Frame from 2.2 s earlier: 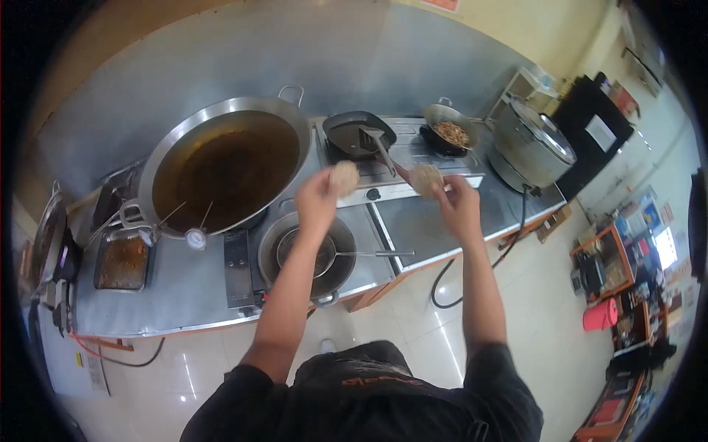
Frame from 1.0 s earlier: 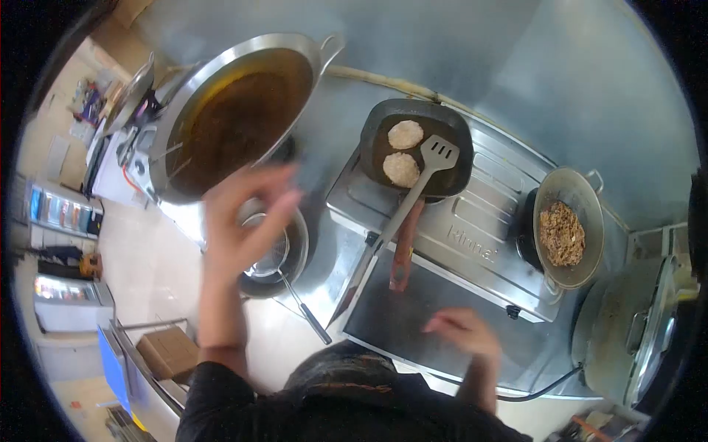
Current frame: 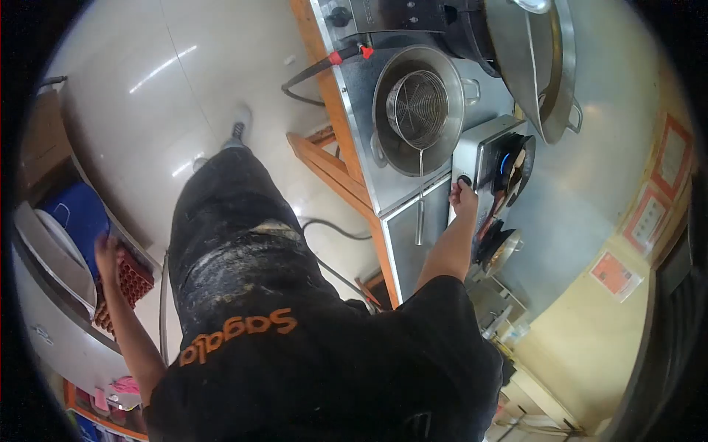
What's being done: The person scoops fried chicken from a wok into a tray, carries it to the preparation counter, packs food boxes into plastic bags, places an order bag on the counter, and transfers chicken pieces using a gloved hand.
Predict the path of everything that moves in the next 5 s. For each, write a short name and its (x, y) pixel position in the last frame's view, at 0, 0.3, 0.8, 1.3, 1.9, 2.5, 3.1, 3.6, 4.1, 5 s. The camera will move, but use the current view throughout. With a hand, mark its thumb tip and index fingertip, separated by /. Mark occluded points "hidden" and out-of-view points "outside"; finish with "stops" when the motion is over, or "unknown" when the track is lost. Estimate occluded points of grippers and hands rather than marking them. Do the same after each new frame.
left hand: (109, 234)/(109, 233) (163, 280)/(167, 283) (88, 180)/(92, 183) unknown
right hand: (460, 180)/(456, 183) (459, 183)/(456, 188) (468, 211)/(459, 216) (280, 192)/(278, 210) outside (143, 236)/(140, 241) (442, 281)/(445, 287) unknown

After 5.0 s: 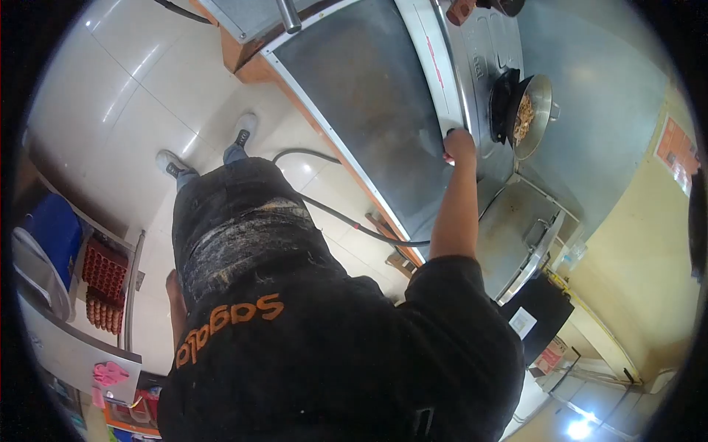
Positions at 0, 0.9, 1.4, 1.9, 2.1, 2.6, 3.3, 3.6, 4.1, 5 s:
left hand: (176, 268)/(175, 262) (160, 263)/(156, 261) (149, 256)/(146, 253) (135, 257)/(136, 253) (85, 223)/(90, 223) (48, 108)/(53, 104) unknown
right hand: (447, 139)/(446, 148) (454, 138)/(457, 138) (413, 153)/(426, 161) (307, 148)/(328, 156) (235, 162)/(256, 171) (172, 150)/(189, 155) (159, 222)/(161, 236) (182, 213)/(193, 211) (455, 148)/(462, 156) (444, 147)/(447, 147)

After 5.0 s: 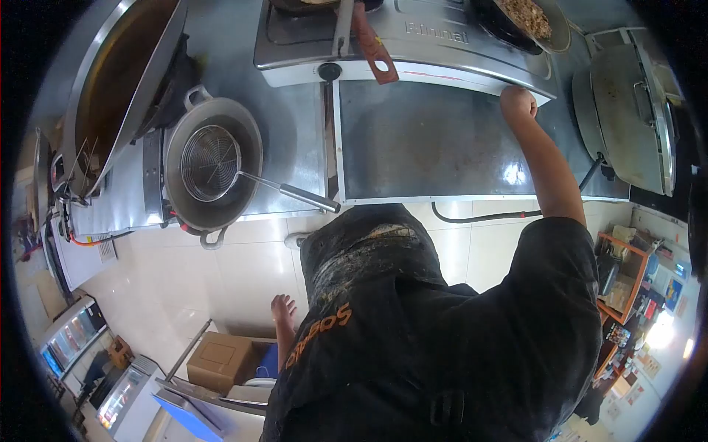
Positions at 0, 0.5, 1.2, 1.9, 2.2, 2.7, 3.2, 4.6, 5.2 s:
left hand: (282, 294)/(280, 292) (301, 316)/(301, 312) (303, 316)/(303, 314) (250, 323)/(253, 321) (268, 334)/(273, 331) (196, 319)/(199, 314) (198, 293)/(204, 291) (279, 315)/(280, 314) (290, 320)/(291, 318)
right hand: (513, 110)/(515, 107) (514, 103)/(523, 101) (497, 155)/(509, 177) (459, 211)/(466, 223) (421, 268)/(429, 272) (323, 295)/(332, 296) (309, 277)/(314, 285) (514, 101)/(515, 101) (519, 96)/(516, 107)

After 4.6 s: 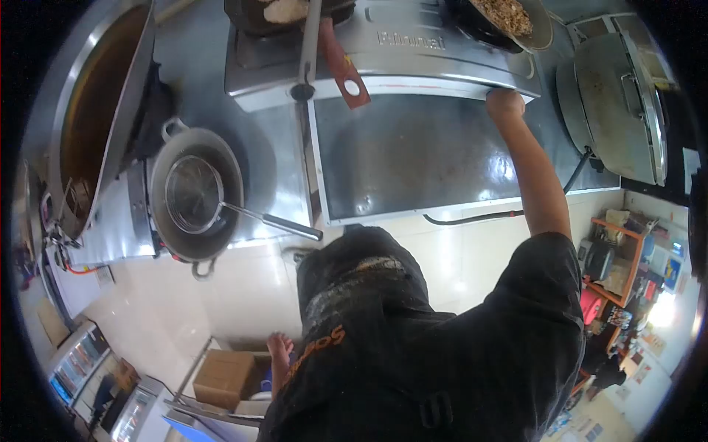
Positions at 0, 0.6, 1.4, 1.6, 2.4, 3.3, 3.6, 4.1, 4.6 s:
left hand: (277, 332)/(279, 331) (288, 336)/(289, 334) (288, 331)/(286, 328) (288, 329)/(287, 327) (302, 325)/(301, 323) (299, 326)/(298, 324) (296, 324)/(295, 321) (279, 296)/(281, 293) (235, 318)/(238, 315)
right hand: (497, 103)/(498, 103) (501, 99)/(498, 110) (496, 98)/(497, 107) (499, 99)/(497, 100) (498, 95)/(492, 98) (500, 95)/(490, 100) (496, 95)/(494, 97) (505, 125)/(500, 124) (413, 306)/(405, 302)

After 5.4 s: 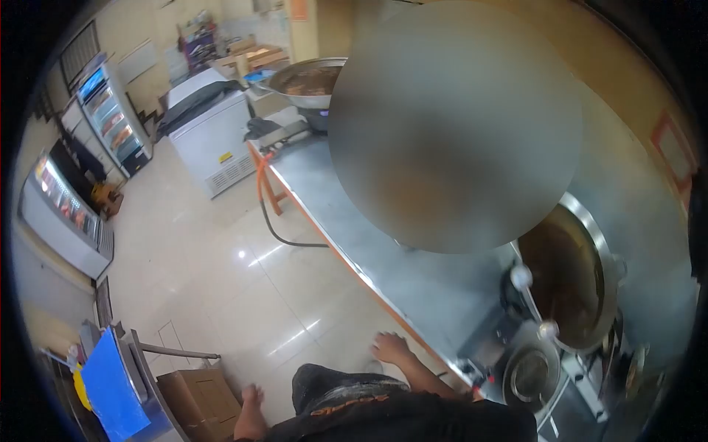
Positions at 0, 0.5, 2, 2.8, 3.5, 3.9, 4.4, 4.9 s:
long-handled fine mesh skimmer: hidden (440, 142) (330, 56) (269, 69) (290, 59) (295, 51) (294, 52) (294, 46)
batch of fried chicken pieces: hidden (304, 92) (304, 92) (291, 79) (319, 71) (327, 62) stops
left hand: (254, 382)/(258, 382) (235, 316)/(238, 321) (212, 187)/(212, 190) (203, 214)/(205, 217) (204, 225)/(207, 229) (209, 219)/(212, 222) (211, 212)/(213, 215) (216, 206)/(217, 210)
right hand: (372, 349)/(378, 344) (412, 176)/(415, 182) (307, 70)/(309, 66) (274, 70)/(274, 70) (294, 75)/(296, 75) (293, 72)/(296, 72) (286, 79)/(289, 77) (280, 83)/(283, 80)

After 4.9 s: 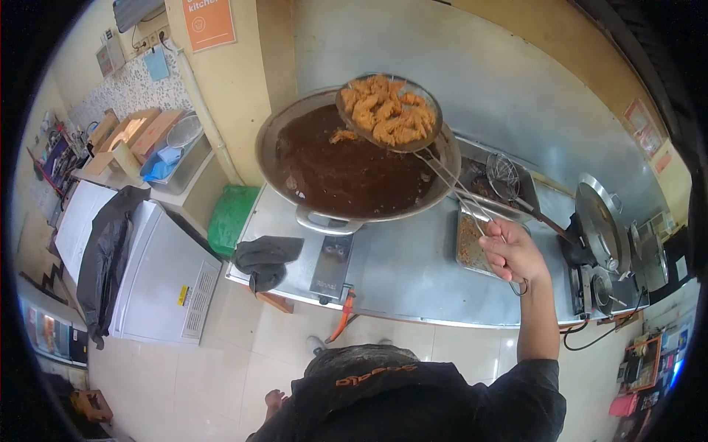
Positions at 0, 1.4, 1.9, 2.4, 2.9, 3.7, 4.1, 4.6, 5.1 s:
long-handled fine mesh skimmer: (389, 113) (534, 190) (517, 235) (528, 229) (533, 132) (383, 129) (388, 106) (505, 132) (526, 232)
batch of fried chicken pieces: (388, 112) (531, 189) (498, 246) (487, 245) stops
single fried chicken piece: (344, 136) (344, 136) (344, 136) (344, 136) (344, 136) (353, 132) (353, 105) (484, 128) hidden
left hand: (281, 386)/(284, 386) (278, 362)/(280, 363) (266, 358)/(268, 358) (278, 366)/(279, 365) (277, 368)/(278, 367) (291, 394)/(294, 393) (306, 324)/(305, 324) (330, 303)/(322, 305) (323, 340)/(311, 332)
right hand: (483, 239)/(499, 236) (545, 310)/(556, 314) (515, 330)/(516, 329) (517, 338)/(516, 340) (552, 275)/(558, 284) (465, 194)/(480, 200) (495, 203)/(509, 211) (553, 264)/(567, 275) (542, 333)/(542, 332)

